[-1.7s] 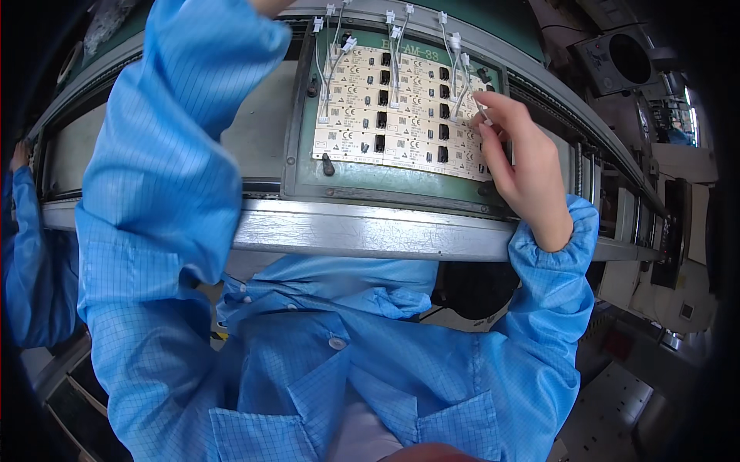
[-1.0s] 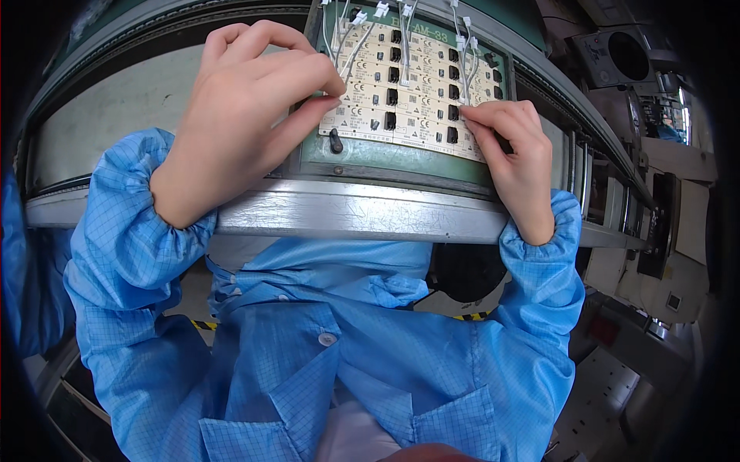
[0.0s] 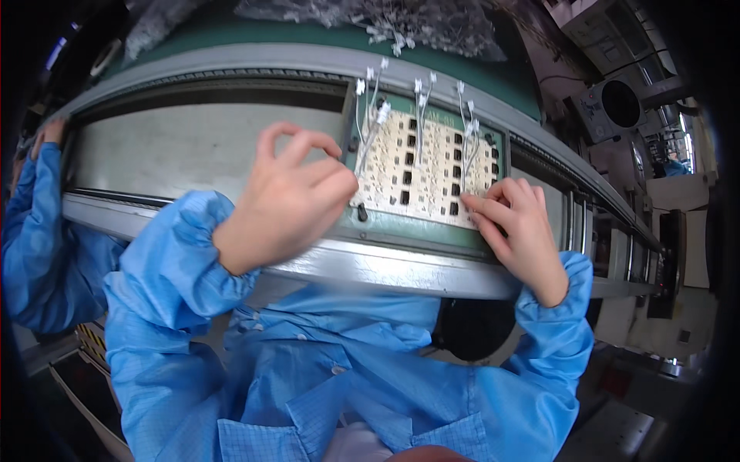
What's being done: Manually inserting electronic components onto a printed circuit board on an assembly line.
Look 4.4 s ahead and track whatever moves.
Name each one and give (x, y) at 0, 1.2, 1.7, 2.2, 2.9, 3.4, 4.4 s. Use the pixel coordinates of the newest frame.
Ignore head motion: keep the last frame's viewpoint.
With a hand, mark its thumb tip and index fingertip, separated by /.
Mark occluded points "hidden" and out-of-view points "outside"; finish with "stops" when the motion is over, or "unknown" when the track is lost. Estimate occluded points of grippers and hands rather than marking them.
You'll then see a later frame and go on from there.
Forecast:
left hand: (341, 193)/(342, 188) (337, 196)/(342, 192) (341, 187)/(344, 182) (329, 201)/(346, 196) (341, 18)/(330, 17) (445, 38)/(439, 37) (434, 127)/(436, 115)
right hand: (480, 216)/(471, 201) (361, 2)/(365, 1) outside outside (506, 204)/(510, 197) (490, 210)/(493, 201) (483, 107)/(473, 94)

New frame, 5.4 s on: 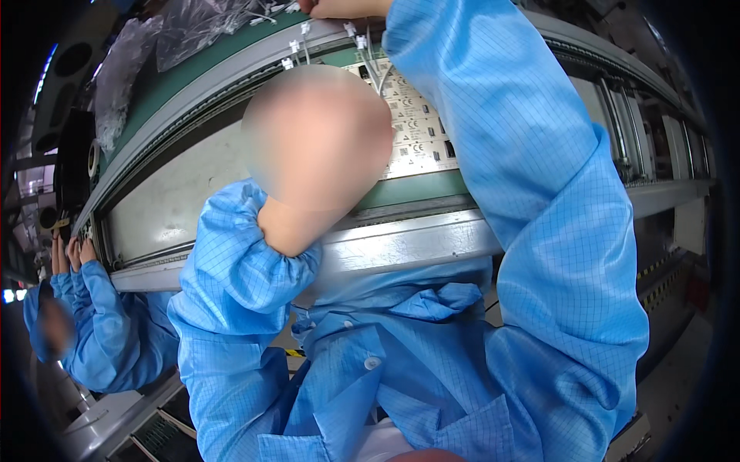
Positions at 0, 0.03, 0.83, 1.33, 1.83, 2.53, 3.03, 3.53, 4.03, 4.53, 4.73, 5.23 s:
gray wire with white connectors: (385, 76) (382, 74) (369, 80) (388, 90) (383, 91) (383, 91) (383, 91) (383, 91) hidden hidden hidden hidden
gray wire with white connectors: hidden hidden hidden hidden (502, 42) (489, 106) (513, 90) (486, 59) (397, 94) (405, 91) (408, 89) (401, 90)
left hand: (380, 129)/(376, 125) (378, 127)/(376, 122) (367, 102)/(371, 96) (374, 132)/(377, 126) (372, 143)/(380, 132) (384, 101)/(392, 89) (398, 97)/(397, 91) (372, 117)/(381, 114) (313, 80)/(332, 73) (305, 90)/(319, 85) (323, 97)/(337, 93) (337, 102)/(347, 97)
right hand: (319, 9)/(305, 10) (320, 8)/(306, 10) outside outside (511, 69)/(507, 63) (540, 129)/(528, 114) (570, 131)/(554, 101) (515, 88)/(497, 69) (422, 108)/(427, 94) (433, 140)/(430, 135) (442, 134)/(436, 131) (434, 140)/(428, 138)

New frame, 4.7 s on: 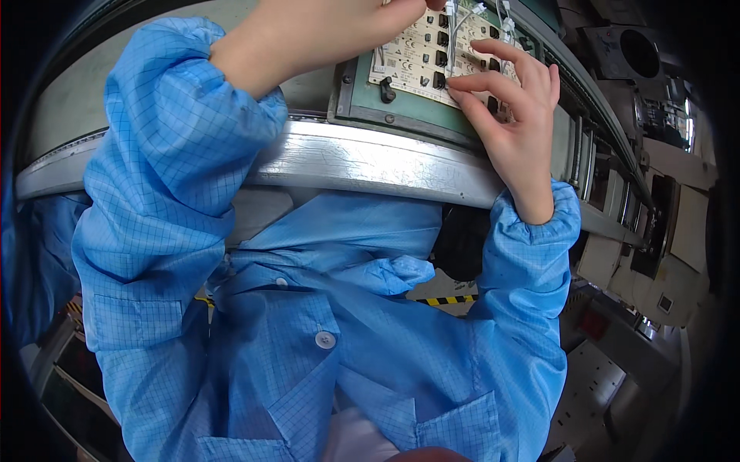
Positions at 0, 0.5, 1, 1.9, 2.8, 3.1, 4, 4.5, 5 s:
left hand: outside (389, 11)/(402, 12) (401, 6)/(415, 8) (413, 13)/(422, 15) (489, 11)/(493, 3) (474, 3)/outside (491, 15)/(499, 16) (492, 14)/(508, 12) outside
right hand: (464, 92)/(460, 87) (454, 94)/(450, 89) (457, 92)/(454, 87) (485, 103)/(459, 90) (498, 14)/(502, 2) (507, 20)/(514, 14) (515, 54)/(519, 56) (517, 35)/(511, 27) (534, 30)/(528, 25)

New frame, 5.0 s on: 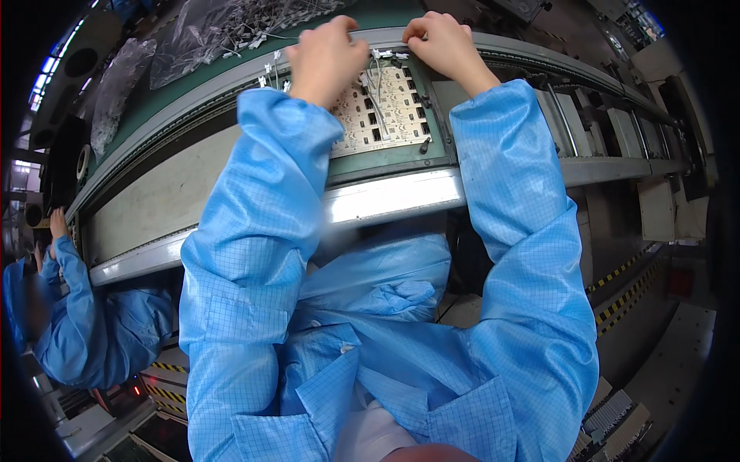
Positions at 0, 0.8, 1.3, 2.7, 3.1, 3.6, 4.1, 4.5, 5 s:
green carrier with circuit board panel: (347, 115) (347, 115) (347, 115) (347, 115) (368, 109) (386, 108) (396, 105) (396, 105) (379, 109)
green carrier with circuit board panel: hidden hidden hidden (75, 238) (75, 238) (134, 207) (131, 208) (124, 210) (146, 196)
left hand: (353, 43)/(344, 28) (343, 61)/(346, 58) (352, 59)/(358, 52) (312, 64)/(320, 55) (146, 89)/(151, 79) (92, 223)/(87, 223) (96, 203)/(104, 206) (88, 214)/(92, 219) (100, 201)/(107, 204)
right hand: (417, 37)/(412, 36) (434, 20)/(432, 18) (440, 21)/(436, 17) (424, 18)/(416, 11) (280, 124)/(261, 74) (329, 107)/(309, 41) (370, 55)/(364, 59) (369, 47)/(357, 54) (339, 60)/(333, 35)

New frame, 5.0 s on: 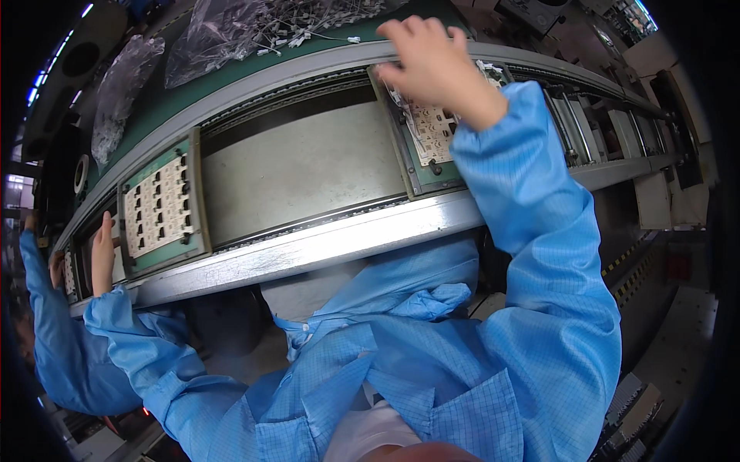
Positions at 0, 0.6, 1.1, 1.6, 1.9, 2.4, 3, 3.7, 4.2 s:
green carrier with circuit board panel: (457, 120) (564, 113) (623, 122) (636, 101) (646, 121) stops
green carrier with circuit board panel: (158, 208) (228, 172) (191, 209) (150, 250) (270, 196) (313, 144) (341, 141) stops
left hand: (104, 214)/(110, 217) (148, 199)/(148, 185) (115, 273)/(110, 266) (141, 250)/(137, 232) (181, 258)/(172, 246) (246, 207)/(220, 160) (306, 45)/(314, 38) (265, 107)/(263, 104) (264, 107)/(264, 103)
right hand: (396, 66)/(387, 40) (514, 113)/(518, 69) (618, 134)/(634, 122) (630, 109)/(630, 98) (599, 60)/(597, 47) (348, 29)/(338, 23) outside (380, 65)/(365, 62) (389, 60)/(384, 54)

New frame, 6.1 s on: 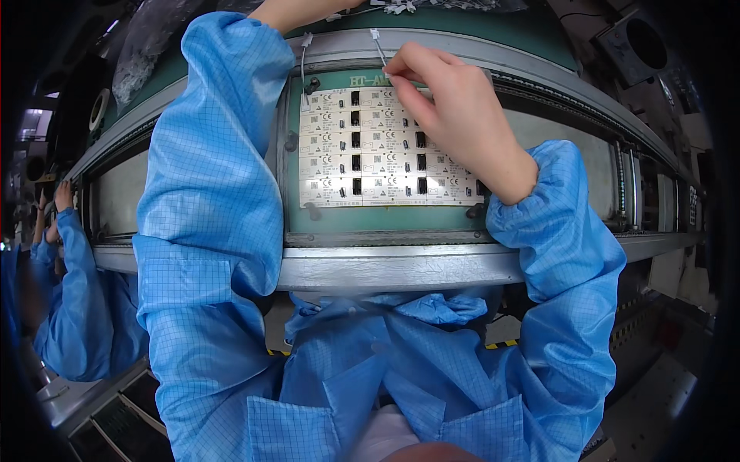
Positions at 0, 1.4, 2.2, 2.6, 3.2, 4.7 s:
gray wire with white connectors: (382, 55) (363, 66) stops
gray wire with white connectors: hidden hidden hidden hidden (438, 49) (417, 68)
left hand: outside (305, 119)/(305, 114) (297, 122)/(296, 118) (295, 140)/(296, 131) (359, 3)/outside (297, 145)/(298, 138)
right hand: (395, 82)/(395, 71) (405, 47)/(383, 38) outside outside (453, 91)/(449, 82) outside

